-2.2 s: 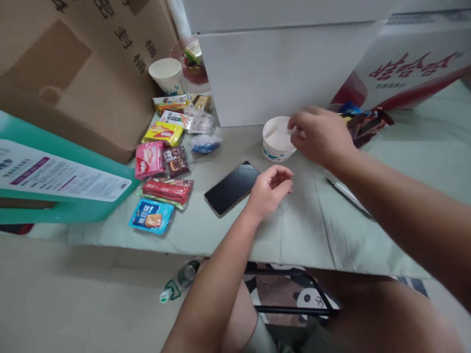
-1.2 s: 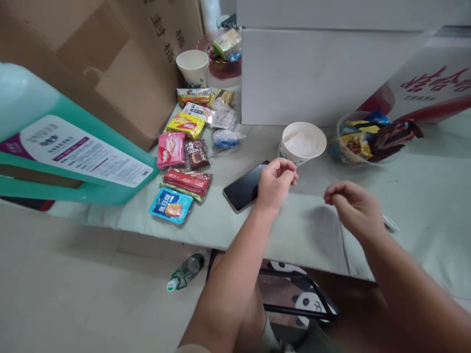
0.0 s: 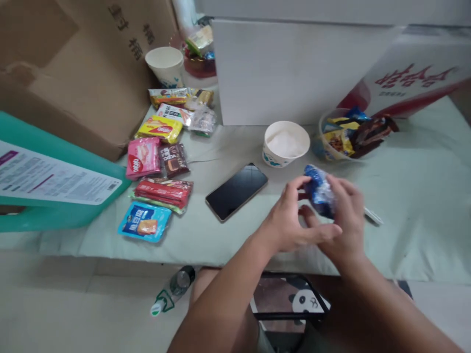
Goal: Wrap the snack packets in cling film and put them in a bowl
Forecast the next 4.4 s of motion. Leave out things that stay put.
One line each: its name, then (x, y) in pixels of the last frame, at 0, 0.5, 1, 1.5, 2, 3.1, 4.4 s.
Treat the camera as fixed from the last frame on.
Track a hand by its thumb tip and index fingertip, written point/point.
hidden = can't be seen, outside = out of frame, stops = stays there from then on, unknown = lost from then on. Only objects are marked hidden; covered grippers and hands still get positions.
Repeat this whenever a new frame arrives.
blue snack packets: (319, 190) (298, 179) (305, 178) (312, 177) (301, 175) (338, 215) (327, 202)
clear cling film sheet: (319, 188) (302, 183) (309, 185) (316, 186) (307, 183) (325, 205) (328, 200)
white utility knife: (372, 216) (351, 196) (352, 196) (325, 210) (340, 188) (353, 190) (353, 190)
left hand: (331, 221)/(304, 177) (312, 185)/(285, 165) unknown
right hand: (307, 206)/(320, 174) (350, 200)/(351, 195) (354, 199)/(338, 209) (325, 205)/(320, 220) (349, 195)/(340, 200) (355, 204)/(346, 194) (392, 200)/(376, 194)

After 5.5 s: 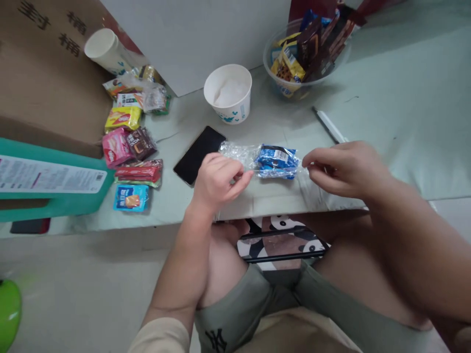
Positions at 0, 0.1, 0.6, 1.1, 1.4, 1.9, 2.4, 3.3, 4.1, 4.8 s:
blue snack packets: (277, 162) (277, 162) (277, 162) (284, 162) (282, 168) (284, 161) (301, 145) outside outside (301, 35)
clear cling film sheet: (269, 163) (270, 171) (283, 177) (292, 180) (284, 193) (278, 173) (263, 158) stops
left hand: (250, 174)/(239, 183) (251, 185)/(241, 187) (251, 188)/(244, 191) (274, 191)/(274, 179) (251, 170)/(251, 174) (255, 150)/(251, 156) (218, 134)/(216, 141) (228, 128)/(229, 136) (233, 126)/(233, 135) (233, 125)/(232, 132)
right hand: (313, 167)/(303, 168) (314, 166)/(304, 168) (316, 186)/(303, 187) (307, 193)/(302, 197) (299, 186)/(306, 188) (274, 168)/(282, 139) (297, 146)/(305, 138) outside outside (294, 20)/(298, 14)

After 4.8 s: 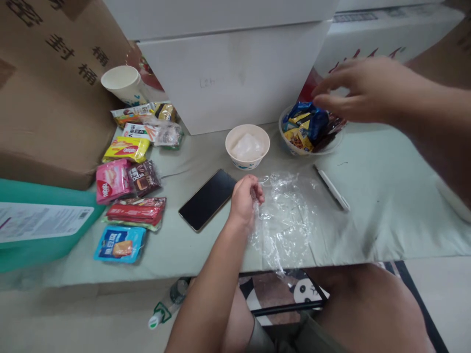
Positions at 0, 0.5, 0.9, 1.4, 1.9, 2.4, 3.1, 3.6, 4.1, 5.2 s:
clear cling film sheet: (283, 218) (265, 252) (281, 222) (295, 203) (300, 219) (295, 217) (290, 215) (297, 218) (297, 215) (291, 214)
black smartphone: (208, 200) (208, 200) (208, 200) (208, 200) (208, 200) (208, 200) (208, 200) (219, 192) (220, 189) (215, 187)
left hand: (257, 180)/(255, 186) (262, 190)/(256, 197) (257, 185)/(254, 191) (238, 168)/(242, 179) (251, 197)/(245, 203) (229, 177)/(230, 188) (239, 219)/(239, 229) (219, 210)/(203, 188) (222, 206)/(206, 180) (216, 206)/(202, 188)
right hand: (313, 112)/(316, 109) (288, 209)/(289, 203) (307, 202)/(313, 185) (349, 183)/(342, 185) (365, 185)/(360, 185) (362, 184)/(362, 184) (356, 198)/(358, 191) (360, 201)/(364, 195) (358, 201)/(360, 194) (352, 199)/(354, 193)

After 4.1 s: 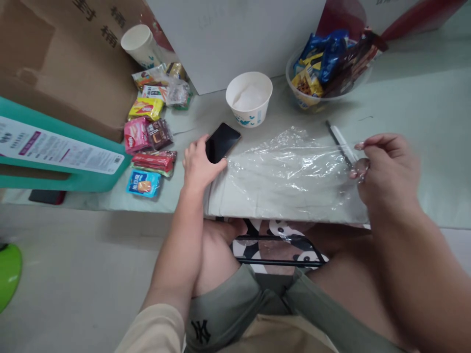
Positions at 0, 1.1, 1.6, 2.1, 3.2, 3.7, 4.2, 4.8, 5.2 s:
clear cling film sheet: (293, 172) (287, 170) (288, 170) (290, 167) (269, 192) (272, 188) (273, 190) (306, 178) (307, 167)
left hand: (222, 161)/(207, 136) (216, 161)/(203, 143) (215, 160)/(202, 141) (293, 241)/(309, 221) (222, 194)/(219, 199) (220, 187)/(220, 189) (211, 188)/(199, 180) (280, 208)/(302, 170) (306, 207)/(313, 178)
right hand: (364, 152)/(368, 144) (357, 150)/(361, 144) (357, 151)/(361, 145) (365, 153)/(371, 145) (316, 172)/(310, 175) (326, 162)/(329, 153) (262, 221)/(254, 222) (340, 176)/(339, 185) (335, 155)/(337, 158)

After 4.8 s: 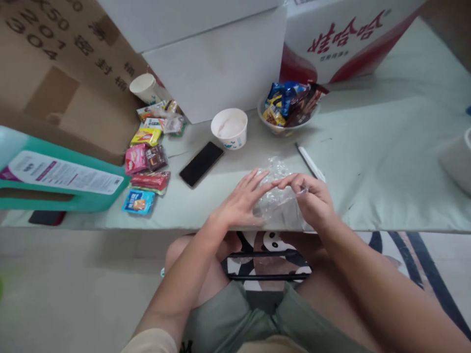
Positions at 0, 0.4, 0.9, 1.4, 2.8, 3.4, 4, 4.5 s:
clear cling film sheet: (276, 191) (278, 182) (260, 167) (263, 173) (269, 166) (267, 167) (269, 164) (264, 169)
left hand: (261, 219)/(277, 184) (280, 217)/(285, 191) (260, 191)/(261, 187) (249, 180)/(249, 178) (244, 168)/(237, 170) (251, 167)/(248, 172) (255, 175)/(251, 170) (260, 175)/(255, 174)
right hand: (293, 188)/(298, 196) (296, 171)/(299, 173) (274, 170)/(276, 179) (282, 165)/(288, 158) (278, 169)/(282, 172) (280, 169)/(283, 171) (281, 167)/(284, 170) (277, 169)/(281, 173)

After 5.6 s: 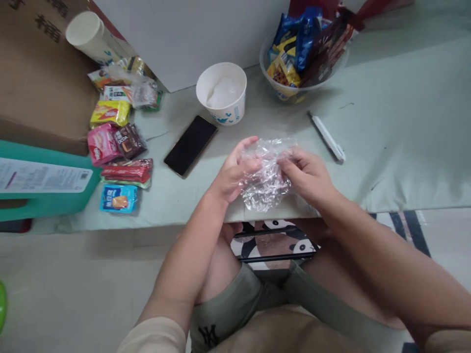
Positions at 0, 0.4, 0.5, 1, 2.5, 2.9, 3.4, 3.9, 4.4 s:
clear cling film sheet: (265, 175) (269, 159) (269, 160) (271, 157) (264, 160) (273, 163) (253, 92) (229, 90) (210, 88)
left hand: (259, 157)/(256, 141) (246, 142)/(247, 138) (263, 157)/(248, 138) (260, 157)/(241, 130) (246, 165)/(248, 152) (273, 170)/(272, 156) (217, 139)/(221, 138) (197, 137)/(205, 148) (209, 125)/(197, 116)
right hand: (275, 159)/(282, 169) (286, 151)/(287, 158) (288, 151)/(289, 161) (283, 154)/(288, 164) (271, 167)/(278, 155) (270, 168)/(281, 168) (252, 106)/(255, 105) unknown

